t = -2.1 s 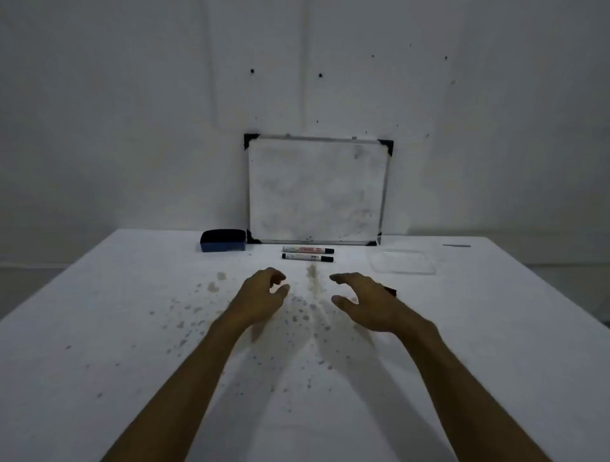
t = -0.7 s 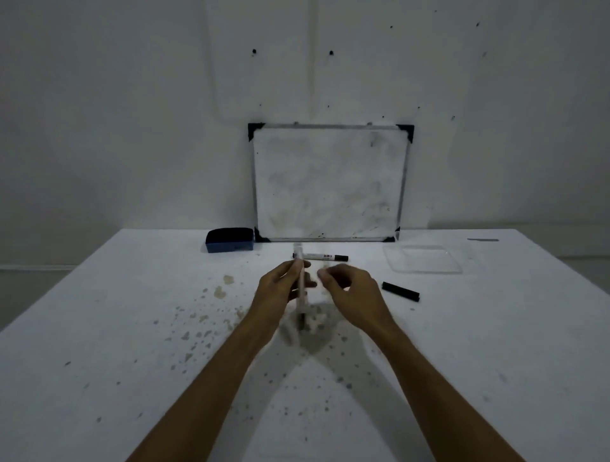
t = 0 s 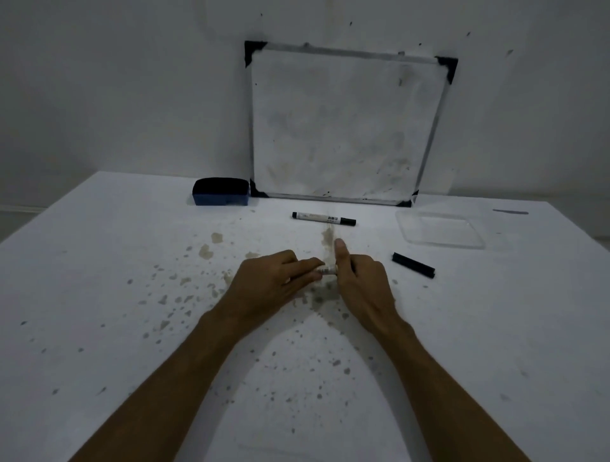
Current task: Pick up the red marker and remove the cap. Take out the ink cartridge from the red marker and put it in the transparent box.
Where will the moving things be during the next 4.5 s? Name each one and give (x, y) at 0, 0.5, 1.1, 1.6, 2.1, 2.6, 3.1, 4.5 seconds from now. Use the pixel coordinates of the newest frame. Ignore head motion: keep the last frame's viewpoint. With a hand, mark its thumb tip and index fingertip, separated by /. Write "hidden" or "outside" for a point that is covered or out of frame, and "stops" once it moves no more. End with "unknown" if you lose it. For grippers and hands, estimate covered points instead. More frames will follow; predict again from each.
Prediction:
white marker with reddish label: (307, 271) (303, 278) (300, 281) (274, 254) (283, 258) (319, 244) (311, 259) (352, 240)
small black marker end plug: hidden hidden hidden (357, 253) (322, 270) stops
left hand: (317, 273)/(322, 258) (320, 272)/(331, 278) (317, 275)/(326, 285) (278, 240)/(297, 255) (274, 233)/(290, 240) (296, 241)/(311, 244) (281, 249)/(317, 249) (281, 243)/(295, 241)
right hand: (338, 240)/(345, 284) (335, 242)/(337, 284) (329, 247)/(333, 292) (367, 237)/(355, 274) (320, 271)/(326, 258) (325, 245)/(319, 238) (305, 259)/(303, 252) (355, 237)/(355, 235)

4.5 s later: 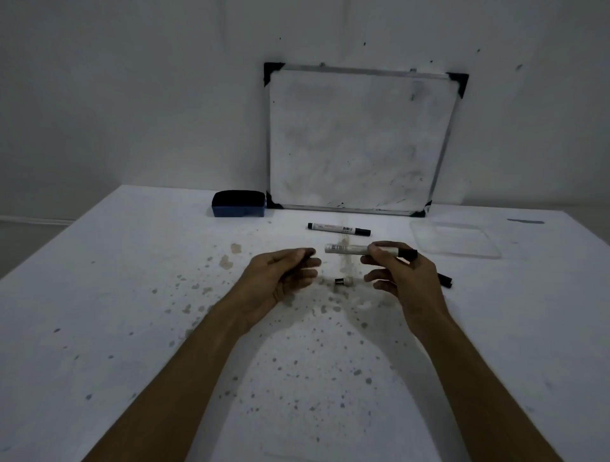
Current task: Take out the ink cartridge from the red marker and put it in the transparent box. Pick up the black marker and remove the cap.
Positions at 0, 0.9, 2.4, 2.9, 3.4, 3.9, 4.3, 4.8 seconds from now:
white marker with reddish label: (371, 251) (377, 282) (377, 282) (368, 273) (349, 268) (374, 286) (372, 284) (341, 273)
dark ink cartridge: (297, 263) (357, 264) (476, 238) stops
black ink cartridge: (442, 283) (442, 283) (442, 283) (442, 283) (442, 283) (442, 283) (419, 269) (390, 261)
left hand: (300, 253)/(314, 252) (358, 265)/(363, 254) (456, 244)/(453, 245) (348, 267)/(346, 248) (344, 250)/(352, 245) (383, 278)/(387, 292) (379, 276)/(385, 290) (351, 275)/(358, 255)
right hand: (374, 247)/(373, 245) (402, 267)/(409, 262) (460, 278)/(459, 273) (377, 282)/(381, 279) (352, 285)/(351, 280) (440, 276)/(449, 272) (432, 275)/(435, 274) (413, 264)/(403, 260)

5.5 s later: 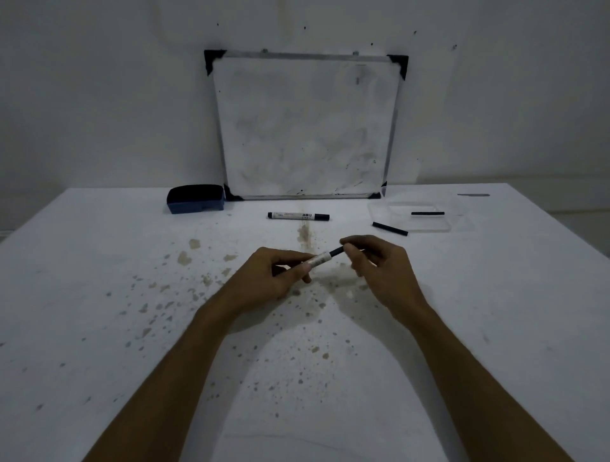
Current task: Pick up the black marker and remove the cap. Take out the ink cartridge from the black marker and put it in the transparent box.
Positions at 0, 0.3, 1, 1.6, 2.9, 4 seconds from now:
white marker with reddish label: (301, 267) (275, 255) (289, 259) (290, 261) (218, 224) (218, 233)
small black marker end plug: (301, 266) (301, 266) (322, 238) (316, 245) hidden hidden
left hand: (307, 263)/(316, 252) (278, 251)/(287, 245) (293, 257)/(301, 247) (291, 255)/(301, 264) (223, 231)/(215, 236) (285, 252)/(284, 242)
right hand: (350, 246)/(344, 240) (322, 258)/(315, 239) (330, 232)/(326, 232) (321, 246)/(315, 239) (278, 255)/(287, 242) (315, 229)/(319, 212)

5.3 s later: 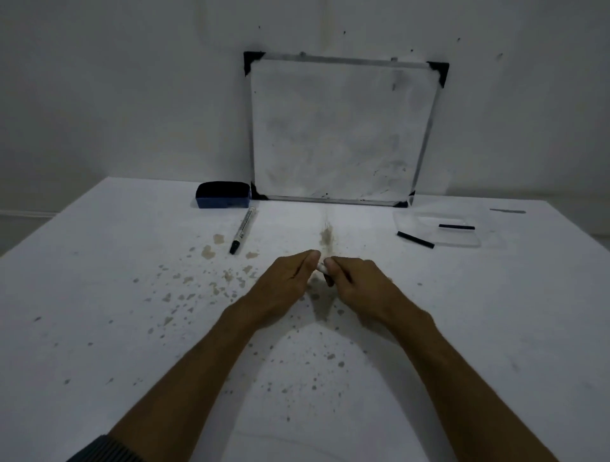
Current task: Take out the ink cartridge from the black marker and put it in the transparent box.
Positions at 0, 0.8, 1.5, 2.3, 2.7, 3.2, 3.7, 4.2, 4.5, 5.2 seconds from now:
white marker with black cap: (322, 270) (330, 264) (346, 262) (337, 238) (358, 224) (321, 252) (366, 233) (351, 256) (351, 263) (359, 278)
dark ink cartridge: hidden hidden hidden hidden (306, 252) (307, 257) (308, 261) (313, 255) (314, 256) (454, 203)
left hand: (316, 252)/(322, 277) (322, 250)/(321, 269) (310, 255)/(306, 253) (301, 232)/(310, 246) (304, 245)/(337, 254) (300, 246)/(329, 247) (315, 249)/(332, 261) (320, 252)/(326, 246) (320, 253)/(329, 249) (458, 204)/(456, 200)
right hand: (326, 259)/(330, 282) (329, 252)/(325, 268) (334, 258)/(337, 244) (338, 241)/(336, 237) (347, 232)/(341, 230) (314, 254)/(314, 252) (361, 228)/(350, 238) (354, 260)/(355, 247) (349, 266)/(356, 255) (501, 266)/(499, 262)

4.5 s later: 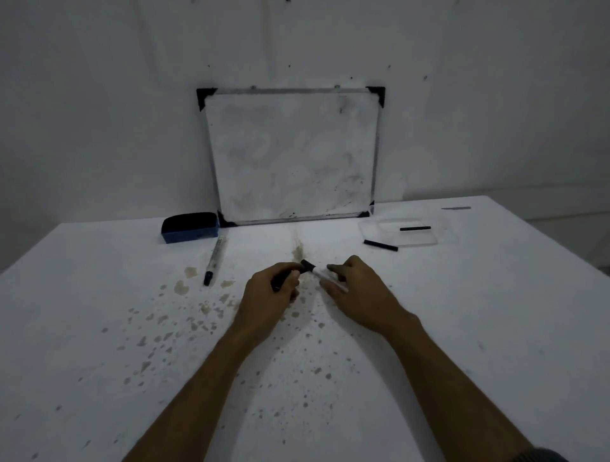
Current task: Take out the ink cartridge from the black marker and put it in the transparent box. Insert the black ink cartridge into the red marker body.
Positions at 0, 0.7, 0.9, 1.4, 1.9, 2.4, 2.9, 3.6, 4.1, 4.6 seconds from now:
white marker with black cap: (325, 276) (335, 290) (333, 289) (330, 285) (326, 282) (338, 280) (332, 287) (321, 271) (270, 283) (274, 286)
dark ink cartridge: (289, 275) (409, 208) (417, 216) (406, 226) stops
black ink cartridge: (380, 245) (380, 245) (380, 245) (380, 245) (380, 245) (380, 245) (381, 245) (358, 240) (320, 261) (322, 265)
left hand: (293, 271)/(302, 266) (411, 209)/(409, 205) (415, 216)/(412, 216) (410, 211)/(406, 214) (328, 261)/(334, 257) (332, 287)/(326, 267) (337, 283)/(343, 287) (323, 269)/(329, 275) (278, 283)/(280, 272) (283, 287)/(283, 275)
right hand: (323, 280)/(328, 268) (457, 259)/(455, 255) (456, 257)/(455, 251) (449, 257)/(445, 252) (339, 298)/(351, 278) (364, 286)/(357, 282) (393, 255)/(392, 248) (376, 250)/(377, 252) (339, 264)/(332, 263) (340, 269)/(332, 268)

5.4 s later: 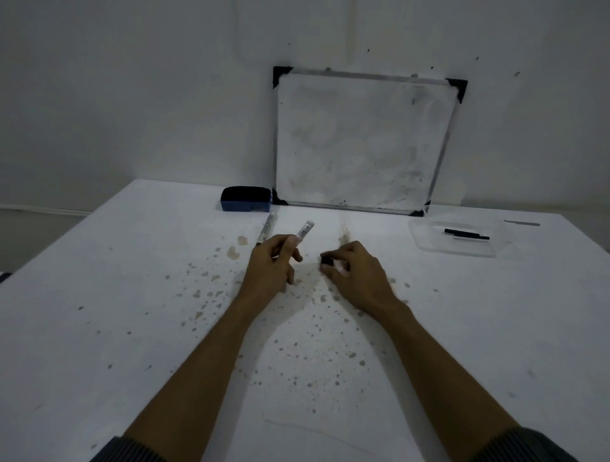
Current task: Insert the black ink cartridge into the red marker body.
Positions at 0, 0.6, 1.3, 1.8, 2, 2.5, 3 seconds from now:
white marker with black cap: (294, 242) (318, 260) (318, 261) (313, 257) (319, 255) (316, 238) (278, 235)
black marker end cap: (327, 260) (351, 244) (348, 249) (340, 242) (342, 239) (326, 216) (279, 207)
left hand: (292, 238)/(299, 240) (324, 259)/(328, 250) (322, 259)/(325, 249) (312, 252)/(321, 251) (317, 252)/(326, 250) (305, 232)/(308, 246) (223, 249)/(226, 241)
right hand: (322, 264)/(323, 254) (362, 240)/(354, 236) (353, 244)/(348, 243) (345, 245)/(339, 240) (347, 244)/(341, 238) (314, 246)/(309, 243) (273, 227)/(281, 233)

